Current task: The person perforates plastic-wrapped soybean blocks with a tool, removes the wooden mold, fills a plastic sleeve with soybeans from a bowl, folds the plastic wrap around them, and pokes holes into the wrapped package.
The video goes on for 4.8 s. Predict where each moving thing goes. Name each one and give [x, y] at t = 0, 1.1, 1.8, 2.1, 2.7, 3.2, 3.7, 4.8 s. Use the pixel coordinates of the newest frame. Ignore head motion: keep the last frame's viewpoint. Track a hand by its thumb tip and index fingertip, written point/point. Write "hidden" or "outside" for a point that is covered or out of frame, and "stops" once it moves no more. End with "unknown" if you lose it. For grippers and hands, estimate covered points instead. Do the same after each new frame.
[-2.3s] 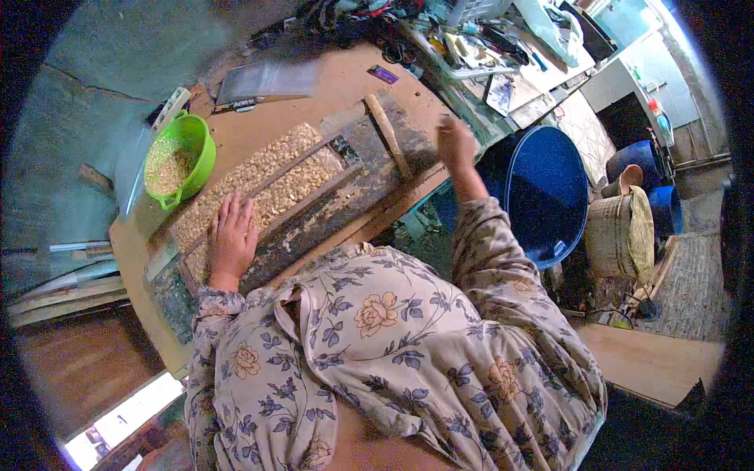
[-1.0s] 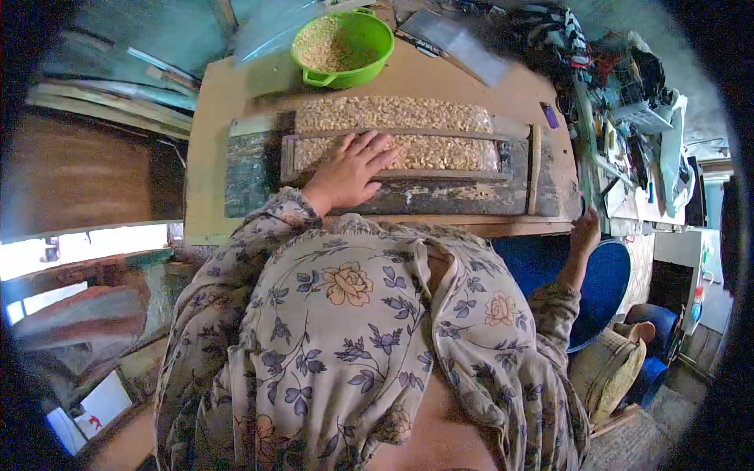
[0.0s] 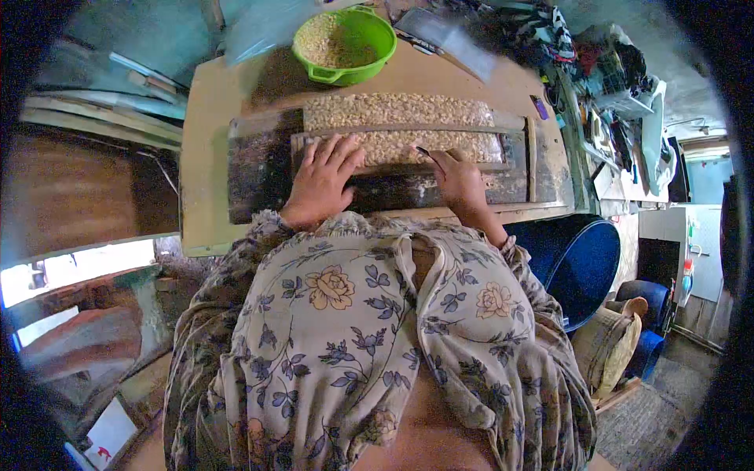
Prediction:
small thin poking tool: [424, 152] [346, 152] [313, 156] [315, 151] [537, 168] [526, 168] [518, 166] [586, 194]
left hand: [349, 188]/[362, 149] [314, 197]/[313, 161] [314, 196]/[307, 156] [314, 196]/[308, 161] [458, 179]/[470, 148] [474, 184]/[496, 150] [445, 184]/[462, 146] [487, 196]/[512, 164]
right hand: [437, 165]/[436, 155] [376, 162]/[363, 152] [343, 161]/[331, 155] [343, 157]/[333, 149] [538, 180]/[540, 175] [529, 179]/[528, 175] [522, 176]/[521, 171] [578, 196]/[583, 198]

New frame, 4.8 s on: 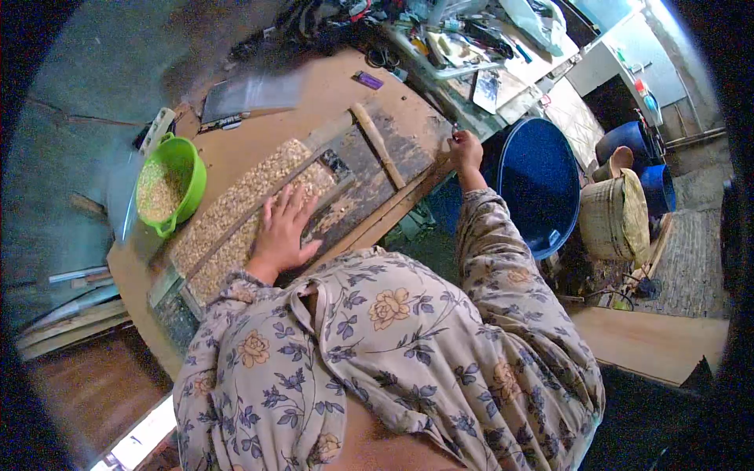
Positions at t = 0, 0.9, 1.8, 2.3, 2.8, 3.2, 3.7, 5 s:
rectangular wooden mold: [265, 230] [263, 231] [304, 253] [299, 245] [301, 253] [306, 257] [305, 265] [283, 248]
left hand: [314, 241]/[312, 195] [188, 297]/[190, 298] [232, 321]/[213, 317] [227, 313]/[209, 309] [243, 333]/[202, 309] [239, 333]/[203, 309] [225, 328]/[194, 309] [238, 320]/[190, 313]
right hand: [449, 138]/[457, 135] [324, 163]/[334, 152] [372, 195]/[381, 172] [365, 182]/[376, 157] [377, 204]/[374, 156] [393, 202]/[381, 161] [392, 212]/[385, 166] [289, 89]/[294, 85]

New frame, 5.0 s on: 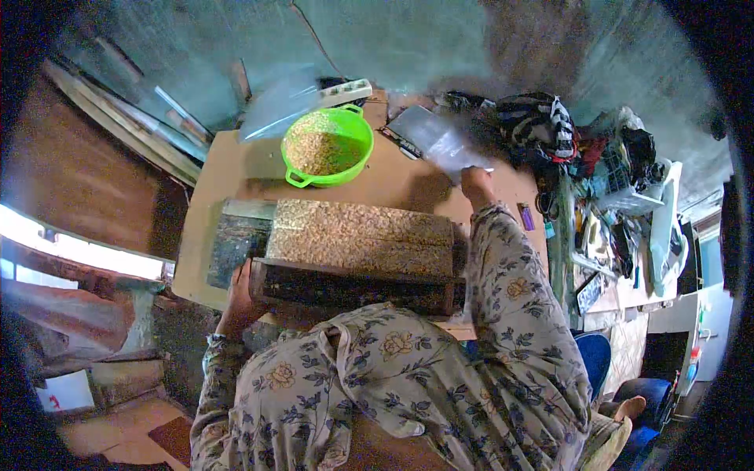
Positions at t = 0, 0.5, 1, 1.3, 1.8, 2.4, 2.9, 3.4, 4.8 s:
clear plastic sheet: [454, 151] [466, 126] [347, 213] [308, 252] [299, 282] [336, 310] [347, 282] [336, 307] [341, 305]
left hand: [276, 300]/[247, 259] [236, 290]/[225, 254] [359, 156]/[309, 97] [259, 164]/[263, 157] [227, 228]/[226, 221] [253, 238]/[254, 239] [268, 245]/[262, 240] [249, 266]/[243, 243] [263, 308]/[267, 284]
right hand: [462, 170]/[467, 170] [493, 101]/[495, 105] [300, 141]/[344, 122] [402, 222]/[420, 201] [465, 288]/[458, 270] [466, 267]/[470, 257] [434, 261]/[438, 245] [473, 324]/[458, 296] [450, 306]/[441, 297]

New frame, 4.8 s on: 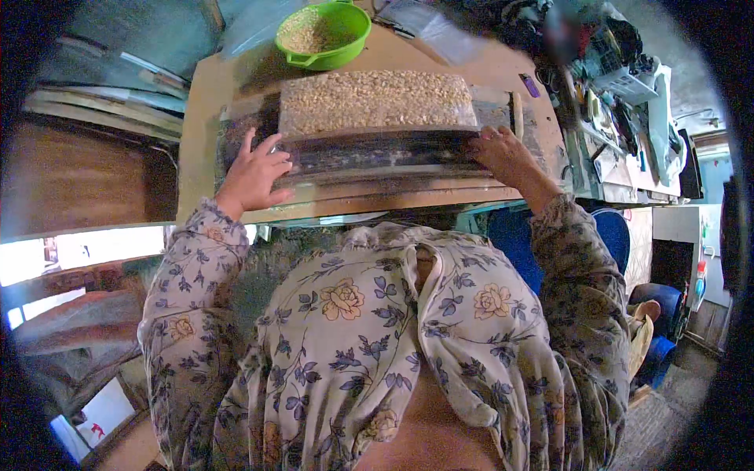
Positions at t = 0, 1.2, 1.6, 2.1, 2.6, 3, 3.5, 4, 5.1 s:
green plastic colander bowl: [323, 37] [323, 37] [323, 37] [323, 37] [323, 37] [323, 37] [317, 32] [527, 8] [565, 362]
clear plastic sheet: [379, 159] [399, 157] [397, 158] [391, 154] [379, 155] [364, 152] stops
wooden stick: [517, 118] [517, 118] [521, 123] [469, 151] [473, 131] [476, 138] [478, 147] [481, 157] [481, 157]
left hand: [288, 192]/[288, 166] [382, 172]/[388, 149] [418, 181]/[438, 155] [418, 172]/[427, 135] [321, 170]/[316, 130] [284, 192]/[279, 176] [289, 192]/[281, 154] [278, 191]/[266, 150] [558, 285]/[567, 252]
right hand: [485, 158]/[474, 151] [501, 115]/[505, 108] [519, 145]/[524, 148] [481, 187]/[479, 178] [483, 170]/[484, 155] [429, 118]/[438, 93] [363, 28]/[359, 29] [558, 66]/[549, 56] [559, 380]/[563, 382]

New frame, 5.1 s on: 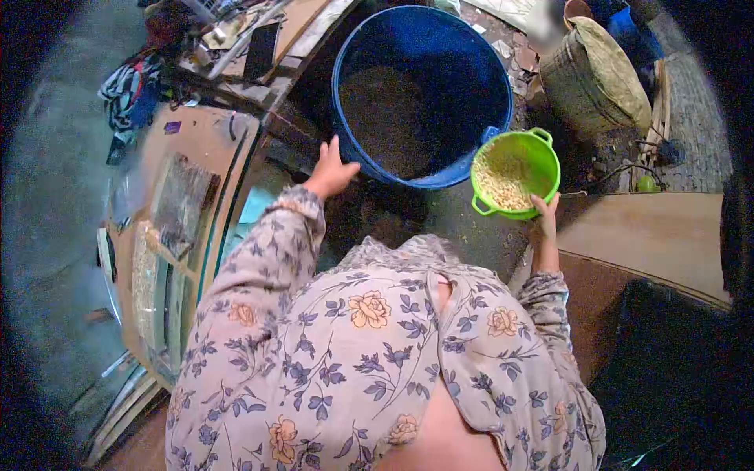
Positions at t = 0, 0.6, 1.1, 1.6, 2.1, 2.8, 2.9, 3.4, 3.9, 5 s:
green plastic colander bowl: [515, 174] [425, 119] [411, 156] [363, 149] [401, 94] [432, 76] [431, 68] [443, 73] [434, 72] [468, 43]
left hand: [357, 165]/[330, 136] [335, 94]/[324, 73] [332, 96]/[323, 76] [334, 95]/[326, 74] [335, 90]/[324, 73] [413, 104]/[416, 107] [412, 101]/[415, 102] [401, 106]/[404, 108] [403, 116]/[407, 116] [488, 86]/[422, 76]
right hand: [533, 196]/[548, 188] [427, 132]/[443, 103] [410, 158]/[414, 160] [375, 145]/[380, 143] [422, 97]/[423, 77] [464, 95]/[459, 86] [477, 73]/[464, 74] [497, 52]/[470, 51] [476, 33]/[457, 39] [520, 11]/outside

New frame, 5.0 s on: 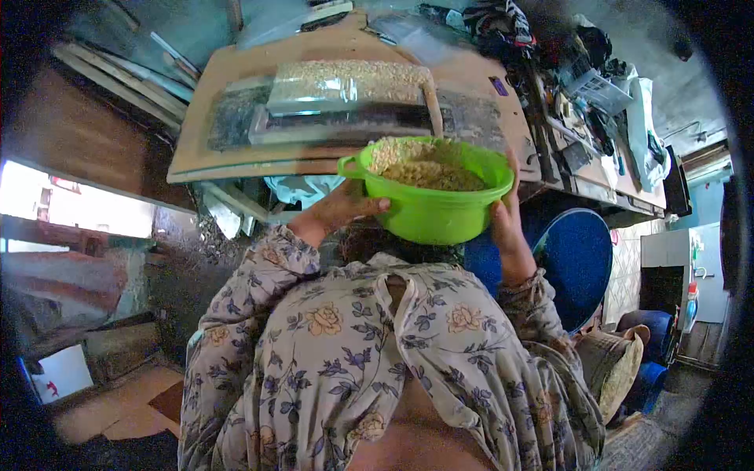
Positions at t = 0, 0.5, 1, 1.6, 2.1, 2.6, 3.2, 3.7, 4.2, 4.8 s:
green plastic colander bowl: [434, 188] [413, 173] [377, 135] [342, 126] [310, 134] [279, 130] [276, 128] [327, 119] [361, 113] [325, 73]
left hand: [388, 205]/[390, 174] [373, 196]/[384, 170] [344, 140]/[356, 138] [305, 123]/[318, 124] [278, 139]/[289, 142] [251, 134]/[264, 132] [247, 134]/[260, 127] [298, 126]/[312, 130] [303, 101]/[327, 107] [289, 79]/[299, 88]
right hand: [493, 208]/[506, 152] [476, 186]/[492, 148] [420, 128]/[447, 116] [386, 117]/[412, 105] [341, 112]/[368, 103] [308, 107]/[338, 96] [306, 108]/[335, 97] [364, 97]/[391, 90] [405, 110]/[432, 98] [369, 62]/[365, 49]

